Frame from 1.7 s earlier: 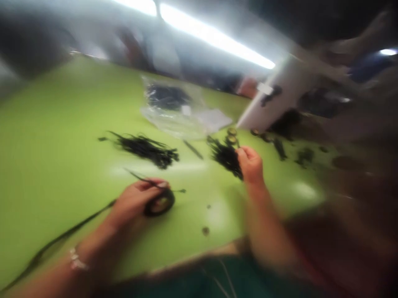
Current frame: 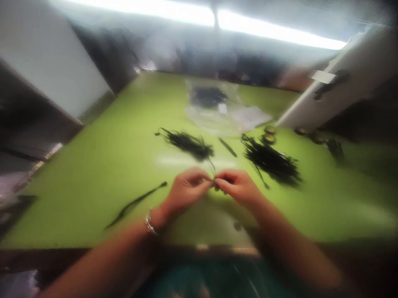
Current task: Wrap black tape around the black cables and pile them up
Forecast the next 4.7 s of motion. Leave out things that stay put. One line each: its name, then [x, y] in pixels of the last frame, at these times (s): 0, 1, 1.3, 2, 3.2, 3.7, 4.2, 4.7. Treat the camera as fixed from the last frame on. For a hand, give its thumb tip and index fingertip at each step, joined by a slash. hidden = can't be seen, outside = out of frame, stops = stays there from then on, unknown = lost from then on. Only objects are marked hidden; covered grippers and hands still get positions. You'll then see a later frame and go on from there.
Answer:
roll of black tape: [203, 184] [205, 185] [205, 185] [200, 187] [202, 190] [200, 187] [204, 188] [200, 195]
thin black cable: [213, 172] [204, 176] [214, 171] [216, 162] [195, 173] [189, 168] [190, 168] [190, 172]
left hand: [214, 183]/[212, 183] [210, 187]/[214, 189] [214, 186]/[216, 182] [208, 175]/[208, 178] [210, 179]/[209, 180] [208, 171]/[205, 177] [213, 176]/[210, 182] [210, 176]/[206, 186]
right hand: [216, 182]/[215, 188] [217, 186]/[219, 195] [220, 179]/[220, 185] [219, 173]/[216, 172] [215, 179]/[213, 184] [237, 161]/[230, 162] [214, 179]/[211, 181] [212, 184]/[204, 183]

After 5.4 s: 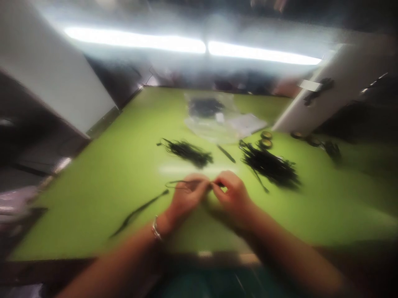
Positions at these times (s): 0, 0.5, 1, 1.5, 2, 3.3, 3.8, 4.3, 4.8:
roll of black tape: [202, 194] [209, 203] [200, 203] [197, 195] [199, 199] [197, 198] [198, 192] [199, 198] hidden
thin black cable: [193, 182] [198, 181] [193, 183] [187, 181] [195, 180] [192, 184] [198, 184] [193, 184] [198, 191]
left hand: [209, 184]/[209, 181] [216, 193]/[218, 187] [208, 181]/[209, 194] [208, 181]/[207, 189] [205, 175]/[210, 192] [208, 184]/[206, 190] [210, 188]/[210, 187] [208, 182]/[207, 189] [207, 190]/[210, 189]
right hand: [215, 183]/[216, 189] [220, 179]/[221, 184] [215, 184]/[211, 188] [215, 183]/[210, 179] [216, 184]/[213, 187] [214, 186]/[213, 186] [214, 185]/[214, 189] [216, 187]/[210, 188] [211, 188]/[212, 193]

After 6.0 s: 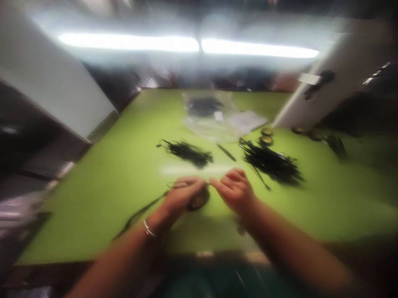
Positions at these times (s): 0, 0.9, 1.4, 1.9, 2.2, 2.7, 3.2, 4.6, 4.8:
thin black cable: [193, 183] [195, 186] [198, 184] [200, 185] [203, 184] [208, 182] [209, 182] stops
left hand: [208, 181]/[208, 192] [210, 182]/[207, 192] [211, 188]/[209, 197] [208, 184]/[206, 190] [211, 187]/[210, 186] [212, 189]/[211, 179] [211, 183]/[205, 194] [211, 187]/[210, 195] [210, 185]/[206, 191]
right hand: [216, 185]/[207, 180] [212, 189]/[212, 196] [216, 186]/[216, 191] [211, 187]/[212, 189] [212, 187]/[209, 190] [222, 180]/[221, 187] [223, 183]/[224, 194] [224, 186]/[222, 195] [215, 187]/[215, 189]

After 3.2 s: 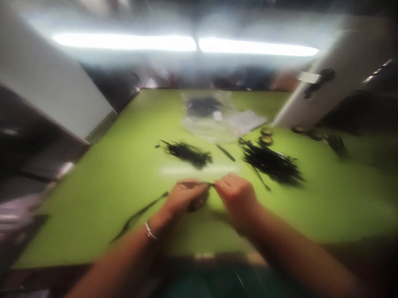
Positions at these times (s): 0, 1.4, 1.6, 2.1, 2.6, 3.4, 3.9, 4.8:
left hand: [210, 185]/[204, 196] [209, 188]/[208, 196] [209, 187]/[205, 192] [212, 193]/[209, 192] [207, 184]/[207, 192] [211, 190]/[211, 195] [207, 193]/[209, 194] [206, 190]/[206, 194]
right hand: [222, 184]/[223, 195] [223, 187]/[221, 197] [214, 188]/[214, 190] [217, 186]/[218, 195] [219, 184]/[219, 192] [221, 185]/[219, 192] [214, 190]/[211, 192] [214, 189]/[213, 190]

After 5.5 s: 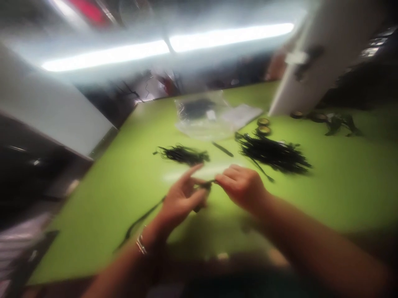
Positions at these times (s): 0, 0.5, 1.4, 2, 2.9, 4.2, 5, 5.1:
roll of black tape: [200, 199] hidden hidden [199, 191] [194, 189] hidden hidden hidden
thin black cable: [211, 181] [207, 186] [206, 190] [210, 185] [207, 187] [209, 189] hidden hidden
left hand: [207, 189]/[201, 166] [202, 189]/[205, 177] [204, 189]/[201, 170] [210, 193]/[200, 161] [204, 191]/[193, 159] [206, 190]/[210, 192] unknown
right hand: [219, 180]/[217, 183] [208, 190]/[210, 190] [209, 189]/[212, 192] [213, 184]/[215, 188] [210, 188]/[213, 195] [212, 191]/[211, 193] [239, 246]/[245, 249] unknown

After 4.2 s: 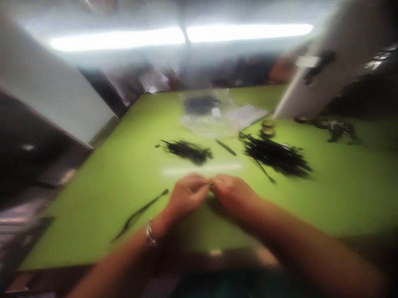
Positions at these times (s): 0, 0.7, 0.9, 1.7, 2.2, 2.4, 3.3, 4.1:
roll of black tape: hidden hidden hidden hidden [207, 202] [204, 199] [195, 182] [195, 187]
thin black cable: [211, 185] hidden hidden hidden [279, 165] [282, 162] hidden hidden
right hand: [214, 187]/[212, 189] [240, 242]/[245, 245] unknown

